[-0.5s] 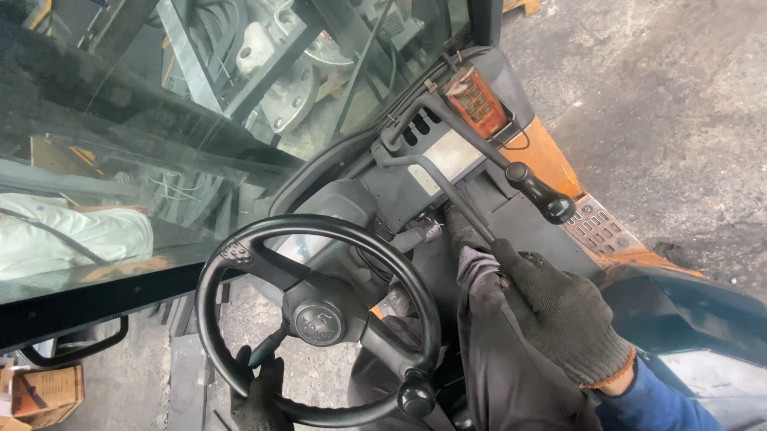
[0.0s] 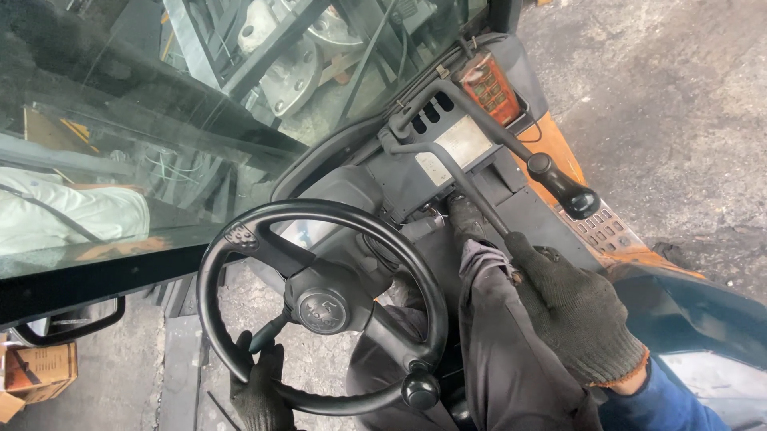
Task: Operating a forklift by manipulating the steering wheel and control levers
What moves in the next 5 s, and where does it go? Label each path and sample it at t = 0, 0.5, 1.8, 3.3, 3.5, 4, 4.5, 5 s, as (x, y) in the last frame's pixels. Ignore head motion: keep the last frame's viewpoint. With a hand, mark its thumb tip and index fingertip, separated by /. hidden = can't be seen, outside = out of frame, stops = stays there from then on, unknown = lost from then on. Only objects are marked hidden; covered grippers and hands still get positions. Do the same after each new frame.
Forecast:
black steering wheel with knob: hidden (326, 305) (342, 296) (344, 291) (347, 292) (349, 294) (357, 289) (357, 286)
shorter bent hydraulic control lever: (470, 189) (472, 183) (480, 174) (486, 179) (489, 178) (490, 173) (491, 175) (487, 184)
right hand: (519, 286)/(510, 236) (523, 273)/(511, 232) (537, 265)/(529, 222) (539, 266)/(527, 225) (542, 267)/(533, 225) (551, 270)/(542, 225) (547, 276)/(538, 236) (543, 281)/(536, 242)

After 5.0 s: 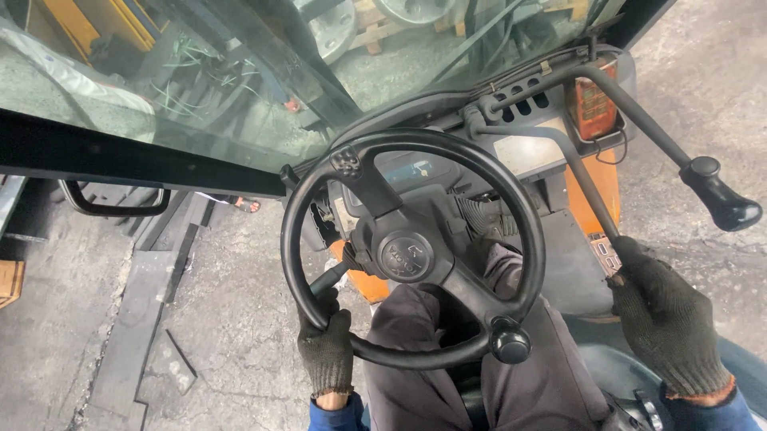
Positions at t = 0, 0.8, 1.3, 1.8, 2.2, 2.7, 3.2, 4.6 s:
shorter bent hydraulic control lever: (582, 180) (584, 142) (588, 126) (580, 95) (579, 90) (579, 89) (576, 75) (569, 59)
right hand: (621, 281)/(620, 244) (623, 223)/(618, 192) (628, 199)/(623, 173) (620, 147)/(609, 142) (620, 145)/(610, 134) (623, 144)/(612, 135) (622, 119)/(606, 118) (612, 87)/(595, 100)

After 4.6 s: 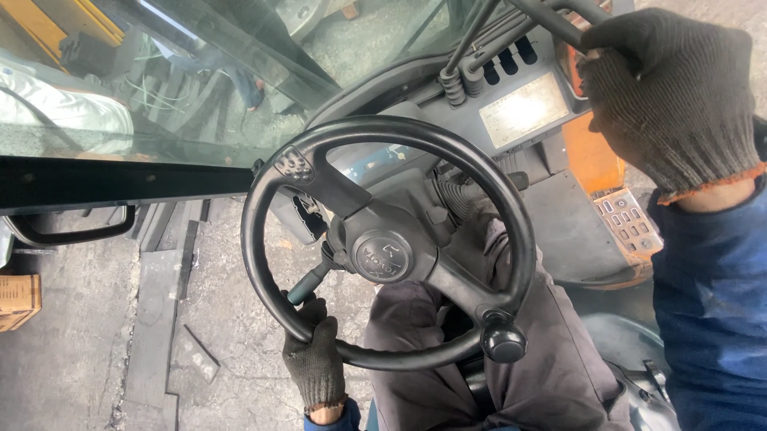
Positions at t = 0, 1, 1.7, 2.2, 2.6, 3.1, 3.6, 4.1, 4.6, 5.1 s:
shorter bent hydraulic control lever: (545, 17) (545, 13) (548, 25) (562, 91) (563, 95) (565, 102) (567, 105) (569, 112) (571, 108) (595, 99)
left hand: (331, 320)/(323, 304) (331, 321)/(320, 302) (331, 322)/(323, 304) (333, 322)/(322, 304) (332, 321)/(321, 301) (334, 324)/(322, 304) (333, 323)/(321, 302) (326, 319)/(304, 292) (325, 318)/(305, 288) (330, 339)/(283, 328)
right hand: (600, 46)/(580, 63) (610, 39)/(585, 55) (615, 63)/(595, 70) (616, 159)/(606, 144) (616, 182)/(610, 159) (617, 184)/(616, 158) (626, 184)/(621, 161) (630, 199)/(626, 173) (634, 189)/(622, 176) (656, 172)/(646, 157)

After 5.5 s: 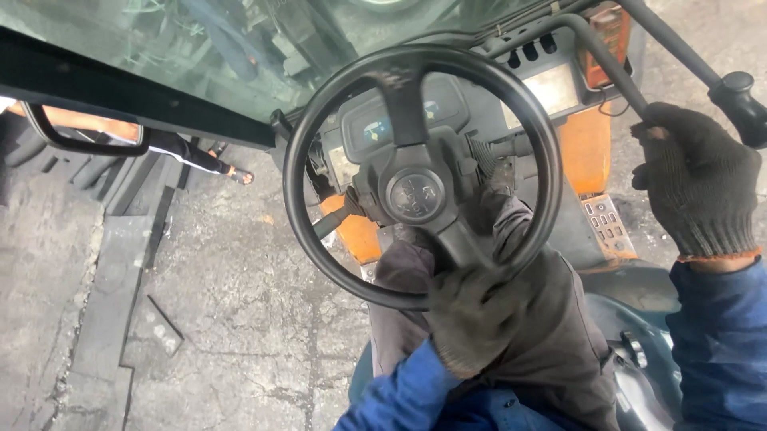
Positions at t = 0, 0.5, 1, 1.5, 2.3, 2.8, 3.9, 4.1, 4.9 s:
shorter bent hydraulic control lever: (609, 65) (601, 64) (607, 59) (608, 56) (591, 100) (604, 104) (605, 107) (604, 104) (610, 46)
small black direction selector stalk: (332, 221) (332, 221) (332, 221) (332, 221) hidden hidden (328, 191) stops
left hand: (507, 286)/(514, 278) (323, 121)/(321, 144) (341, 85)/(340, 88) (495, 291)/(498, 291) (309, 196)/(307, 213) (606, 89)/(569, 106) (295, 196)/(300, 185) (344, 274)/(349, 253) (319, 196)/(312, 208)
right hand: (655, 128)/(646, 116) (645, 130)/(631, 119) (654, 119)/(641, 111) (641, 132)/(636, 111) (621, 181)/(619, 152) (631, 184)/(630, 155) (634, 187)/(634, 163) (634, 188)/(635, 158) (644, 105)/(636, 95)

